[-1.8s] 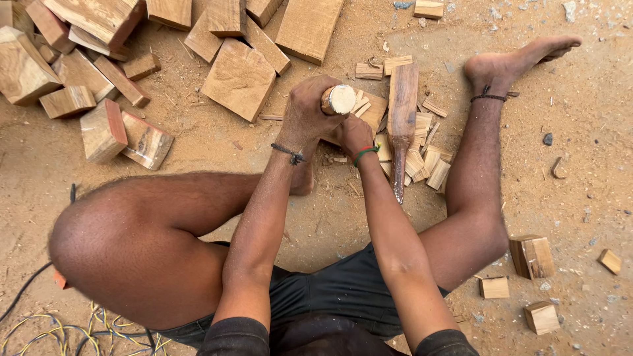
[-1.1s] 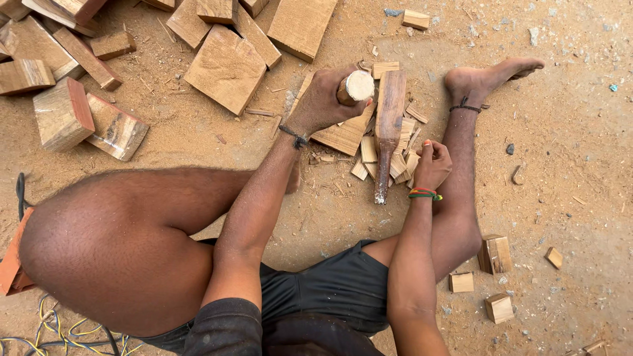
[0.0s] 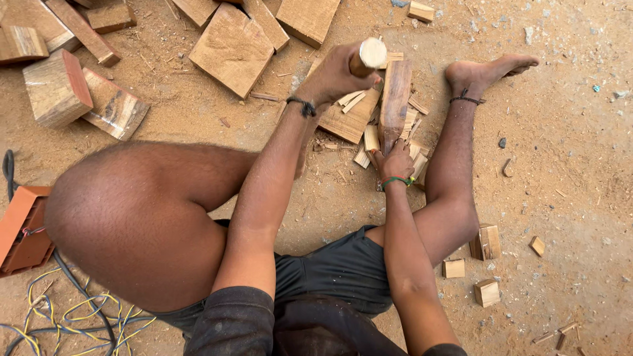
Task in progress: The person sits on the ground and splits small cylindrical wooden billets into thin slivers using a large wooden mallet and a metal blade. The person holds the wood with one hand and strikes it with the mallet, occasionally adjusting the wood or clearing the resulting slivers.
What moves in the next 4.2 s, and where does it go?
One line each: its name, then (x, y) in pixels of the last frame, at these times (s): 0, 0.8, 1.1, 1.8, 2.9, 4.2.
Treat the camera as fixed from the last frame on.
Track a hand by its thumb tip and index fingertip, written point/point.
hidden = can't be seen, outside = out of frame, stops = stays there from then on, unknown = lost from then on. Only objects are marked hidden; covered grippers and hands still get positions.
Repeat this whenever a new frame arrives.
large wooden mallet: (394, 117) (534, 93) (477, 92) (454, 162) (303, 200) (303, 200)
metal blade with wooden handle: (362, 61) (362, 79) (359, 83) (344, 79) (365, 2) (236, 77)
left hand: (381, 84)/(381, 61) (375, 98)/(379, 69) (373, 102)/(378, 79) (373, 92)/(365, 74) (352, 14)/outside (259, 110)/(270, 90)
right hand: (374, 152)/(398, 145) (458, 134)/(495, 119) (435, 150)/(467, 152) (418, 202)/(429, 194) (341, 194)/(344, 190) (351, 105)/(366, 100)

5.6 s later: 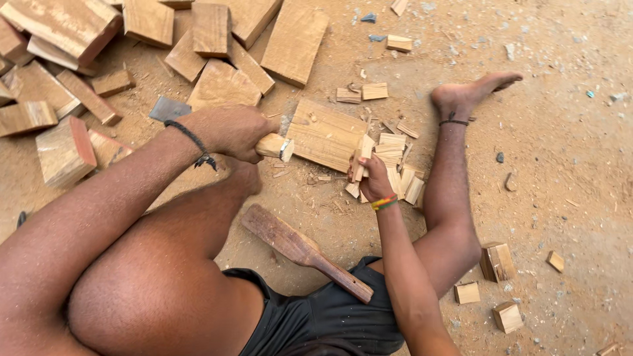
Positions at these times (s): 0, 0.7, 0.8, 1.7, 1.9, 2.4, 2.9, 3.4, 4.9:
metal blade with wooden handle: (229, 132) (243, 116) (242, 114) (242, 111) (258, 117) (259, 120) (255, 122) (301, 102) (311, 123)
bunch of thin wood slivers: (362, 158) (454, 209) (492, 237) hidden hidden hidden hidden hidden hidden
small flat rectangular wood piece: (381, 172) (381, 172) (381, 172) (381, 172) (381, 172) (385, 171) (400, 163) (393, 167) (340, 129)
left hand: (258, 159)/(267, 141) (257, 145)/(257, 118) (255, 145)/(253, 117) (261, 143)/(260, 109) (273, 145)/(272, 116) (275, 148)/(274, 116) (273, 150)/(276, 121) (314, 137)/(316, 103) (321, 146)/(325, 121)
right hand: (361, 161)/(354, 158) (434, 206)/(437, 202) (469, 230)/(475, 228) outside (506, 241)/(510, 240) (389, 178)/(407, 161) (416, 173)/(419, 167) (417, 186)/(420, 178) (354, 134)/(352, 124)

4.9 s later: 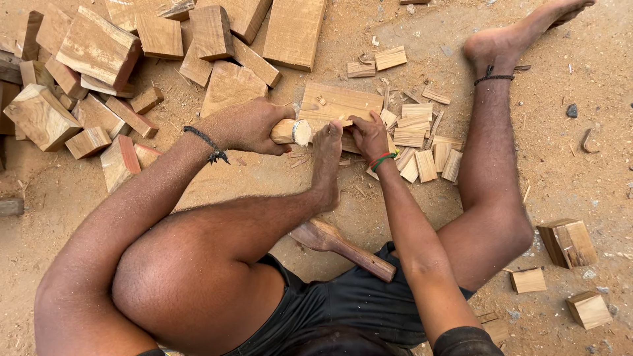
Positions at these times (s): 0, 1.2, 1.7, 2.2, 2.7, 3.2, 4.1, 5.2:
large wooden mallet: (331, 239) (335, 267) (440, 274) (478, 271) (477, 264) (473, 263) (607, 241) (462, 140)
metal blade with wooden handle: (272, 132) (232, 86) (234, 56) (361, 77) (369, 115) (382, 144) (361, 113) (348, 130)
small flat rectangular wood piece: (343, 123) (298, 171) (298, 171) hidden hidden hidden hidden hidden
left hand: (286, 154)/(289, 126) (249, 120)/(242, 80) (239, 83)/(229, 65) (395, 94)/(379, 42) (390, 125)/(385, 100) (393, 161)/(399, 137) (377, 131)/(371, 110) (366, 144)/(361, 123)
right hand: (355, 127)/(351, 117) (338, 296)/(337, 249) (423, 325)/(470, 293) (467, 323)/(461, 313) (480, 319)/(450, 306) (485, 311)/(448, 299) (474, 260)/(489, 263) (433, 212)/(484, 186)

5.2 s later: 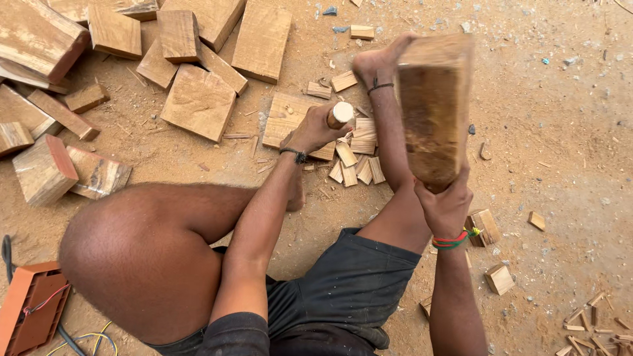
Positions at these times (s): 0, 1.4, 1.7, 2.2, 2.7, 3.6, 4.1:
large wooden mallet: (434, 124) (490, 129) (513, 113) (528, 111) (526, 101) (505, 101) (489, 102)
metal blade with wooden handle: (335, 118) (340, 94) (345, 107) (346, 93) (344, 102) (340, 102) (337, 107)
left hand: (352, 130)/(346, 113) (359, 107)/(356, 89) (364, 119)/(357, 102) (364, 108)/(356, 86) (361, 118)/(356, 100) (359, 115)/(351, 96) (355, 126)/(352, 108)
right hand: (418, 177)/(455, 153) (426, 178)/(455, 173) (433, 167)/(462, 164) (441, 157)/(468, 157) (440, 152)/(472, 147) (443, 164)/(482, 152) (436, 162)/(478, 147)

